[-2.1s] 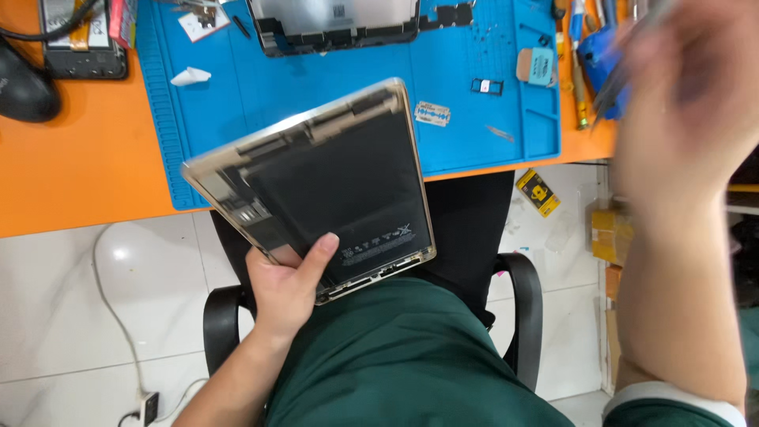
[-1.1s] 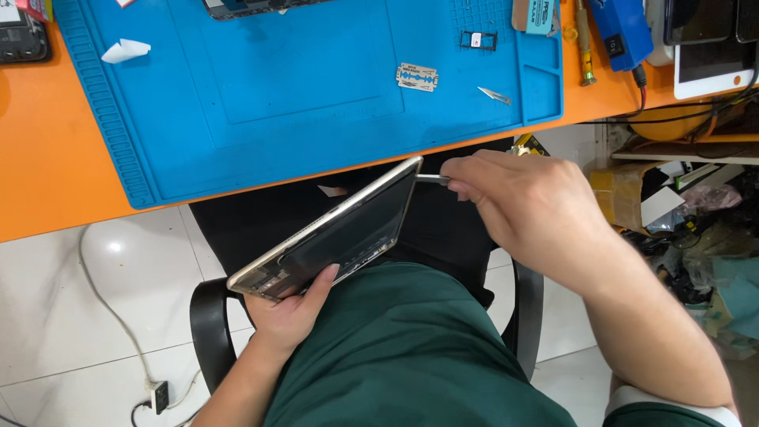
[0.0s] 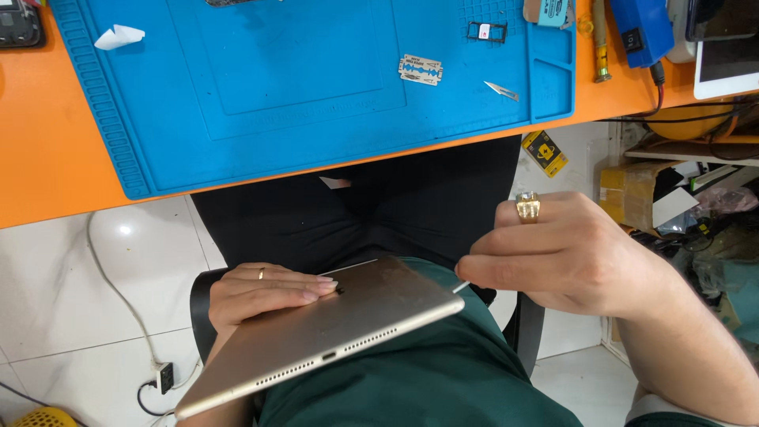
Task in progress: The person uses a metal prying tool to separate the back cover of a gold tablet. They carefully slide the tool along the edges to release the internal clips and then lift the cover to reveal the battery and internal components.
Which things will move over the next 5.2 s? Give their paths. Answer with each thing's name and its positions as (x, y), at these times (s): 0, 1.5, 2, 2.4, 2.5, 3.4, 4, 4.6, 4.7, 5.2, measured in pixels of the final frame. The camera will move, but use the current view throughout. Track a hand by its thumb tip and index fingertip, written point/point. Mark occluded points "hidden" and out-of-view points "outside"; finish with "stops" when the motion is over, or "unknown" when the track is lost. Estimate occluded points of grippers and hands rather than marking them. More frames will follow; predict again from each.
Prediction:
gold tablet housing: (332, 323) (332, 359) (329, 266) (322, 277) (320, 286) (335, 240) (336, 235) (335, 252) (331, 258) (284, 331)
metal tweezers used for prying: (463, 286) (462, 342) (443, 244) (439, 271) (436, 281) (415, 236) (434, 218) (437, 240) (436, 253) (469, 308)
black tablet battery: hidden hidden (348, 269) (349, 284) (349, 280) (350, 240) (351, 240) (347, 255) (345, 263) hidden
left hand: (287, 323)/(317, 304) (299, 336)/(315, 332) (326, 297)/(311, 290) (327, 302)/(316, 295) (326, 307)/(322, 295) (328, 269)/(316, 244) (330, 275)/(315, 256) (328, 282)/(317, 265) (325, 287)/(318, 271) (201, 272)/(268, 268)
right hand: (480, 266)/(465, 275) (467, 321)/(470, 322) (498, 259)/(473, 264) (504, 253)/(475, 283) (498, 254)/(466, 287) (463, 250)/(446, 254) (452, 242)/(466, 246) (477, 240)/(475, 256) (478, 246)/(471, 267) (483, 297)/(486, 287)

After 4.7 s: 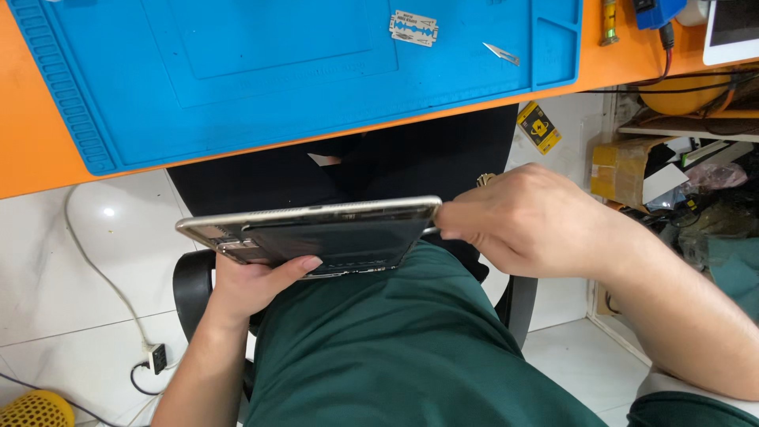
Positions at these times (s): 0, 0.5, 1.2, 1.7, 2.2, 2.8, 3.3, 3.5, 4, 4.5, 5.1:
gold tablet housing: (320, 237) (271, 315) (203, 223) (204, 187) (240, 179) (240, 168) (238, 164) (236, 150) (250, 149) (245, 157) (221, 103)
metal tweezers used for prying: (432, 230) (470, 288) (438, 203) (446, 199) (470, 226) (466, 188) (463, 183) (474, 176) hidden hidden hidden
left hand: (315, 267)/(307, 250) (174, 252)/(251, 247) (302, 318)/(277, 377) (339, 329)/(304, 290) (409, 266)/(326, 295) (405, 207)/(344, 273) (393, 171)/(353, 252) (380, 178)/(341, 236) (317, 223)/(308, 258) (401, 203)/(307, 256) (365, 169)/(380, 174)
right hand: (476, 222)/(468, 244) (486, 275)/(488, 265) (489, 189)/(474, 200) (463, 214)/(475, 201) (505, 232)/(488, 191) (515, 175)/(496, 174) (502, 159)/(486, 164) (517, 164)/(492, 172) (540, 135)/(491, 147) (488, 161)/(484, 153) (504, 110)/(471, 119)

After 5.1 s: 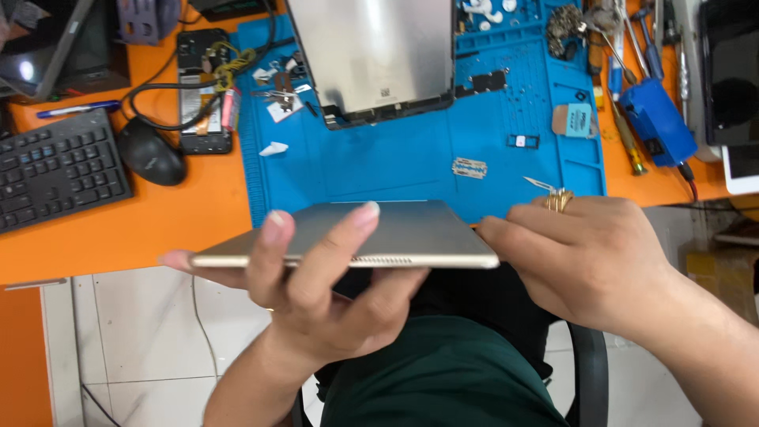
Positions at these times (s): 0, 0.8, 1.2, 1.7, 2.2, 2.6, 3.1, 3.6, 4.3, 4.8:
gold tablet housing: (358, 231) (351, 223) (356, 236) (356, 220) (360, 231) (363, 219) (358, 225) (361, 224) (365, 230) (361, 212)
metal tweezers used for prying: hidden (476, 227) (467, 247) (483, 243) (461, 246) (474, 248) (470, 240) (468, 239) (471, 241) (479, 234)
left hand: (421, 265)/(428, 268) (378, 256)/(397, 257) (371, 289)/(375, 299) (386, 269)/(387, 266) (396, 281)/(401, 281) (399, 268)/(408, 272) (370, 270)/(405, 279) (393, 277)/(401, 279) (420, 295)/(409, 293) (370, 253)/(399, 275)
right hand: (511, 235)/(490, 239) (565, 210)/(533, 228) (535, 236)/(517, 245) (524, 254)/(521, 256) (548, 258)/(529, 271) (541, 273)/(508, 247) (539, 265)/(514, 241) (555, 257)/(512, 240) (539, 250)/(522, 255) (540, 256)/(512, 234)

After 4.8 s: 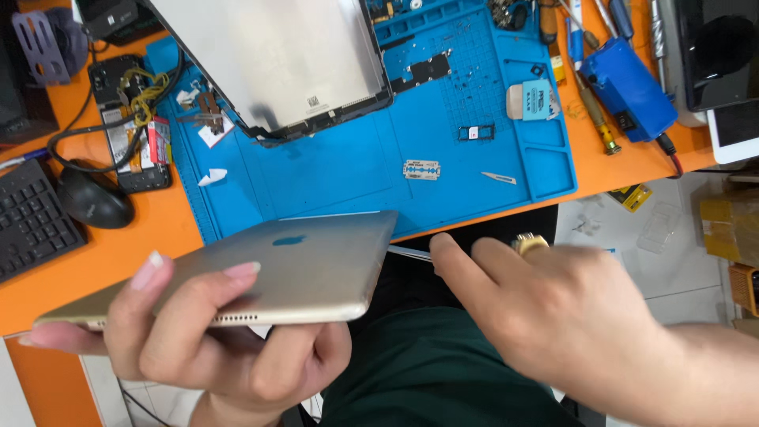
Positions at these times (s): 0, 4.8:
right hand: (483, 272)/(451, 250) (392, 270)/(378, 273)

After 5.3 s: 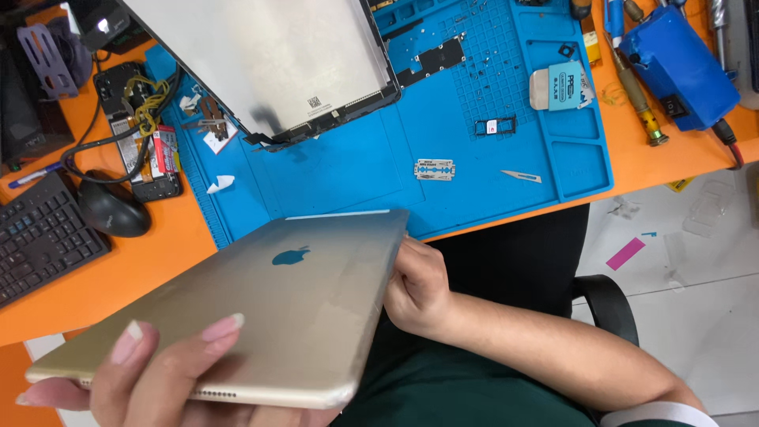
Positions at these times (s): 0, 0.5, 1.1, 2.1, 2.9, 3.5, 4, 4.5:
gold tablet housing: hidden (209, 259) (329, 291) (344, 324) (359, 314) (368, 304) (348, 319) (367, 339)
metal tweezers used for prying: hidden (380, 250) (425, 302) (426, 327) (425, 319) (427, 311) (456, 303) (493, 332)
black tablet battery: hidden (310, 259) (347, 294) (369, 312) (382, 304) (391, 294) (353, 320) (375, 338)
right hand: (387, 259)/(383, 281) (381, 268)/(368, 274) (427, 320)/(434, 344) (430, 346)/(444, 365) (427, 334)/(437, 358) (428, 330)/(437, 340) (457, 331)/(454, 338) (463, 326)/(454, 293)

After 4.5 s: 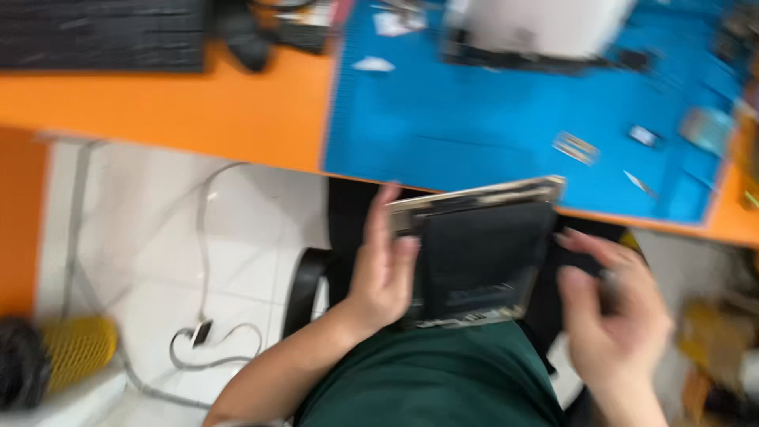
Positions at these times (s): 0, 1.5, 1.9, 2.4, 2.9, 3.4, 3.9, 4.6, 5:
gold tablet housing: (472, 254) (499, 288) (501, 286) (499, 279) (503, 276) (503, 273) (501, 271) (506, 262) (504, 262)
metal tweezers used for prying: (607, 282) (609, 323) (614, 316) (610, 321) (601, 317) (595, 329) (592, 329) (585, 301) (586, 308)
black tablet battery: (482, 255) (514, 299) (518, 297) (519, 291) (519, 288) (520, 289) (516, 285) (521, 274) (522, 277)
left hand: (408, 246)/(389, 195) (463, 302)/(418, 245) (464, 301)/(421, 249) (465, 295)/(423, 247) (466, 293)/(421, 240) (468, 289)/(422, 236) (464, 289)/(419, 232) (471, 304)/(436, 229) (470, 299)/(430, 227)
right hand: (574, 272)/(575, 242) (593, 331)/(594, 338) (594, 330)/(602, 336) (590, 325)/(585, 318) (569, 314)/(567, 312) (567, 321)/(570, 325) (561, 324)/(564, 321) (554, 287)/(538, 294) (553, 291)/(544, 297)

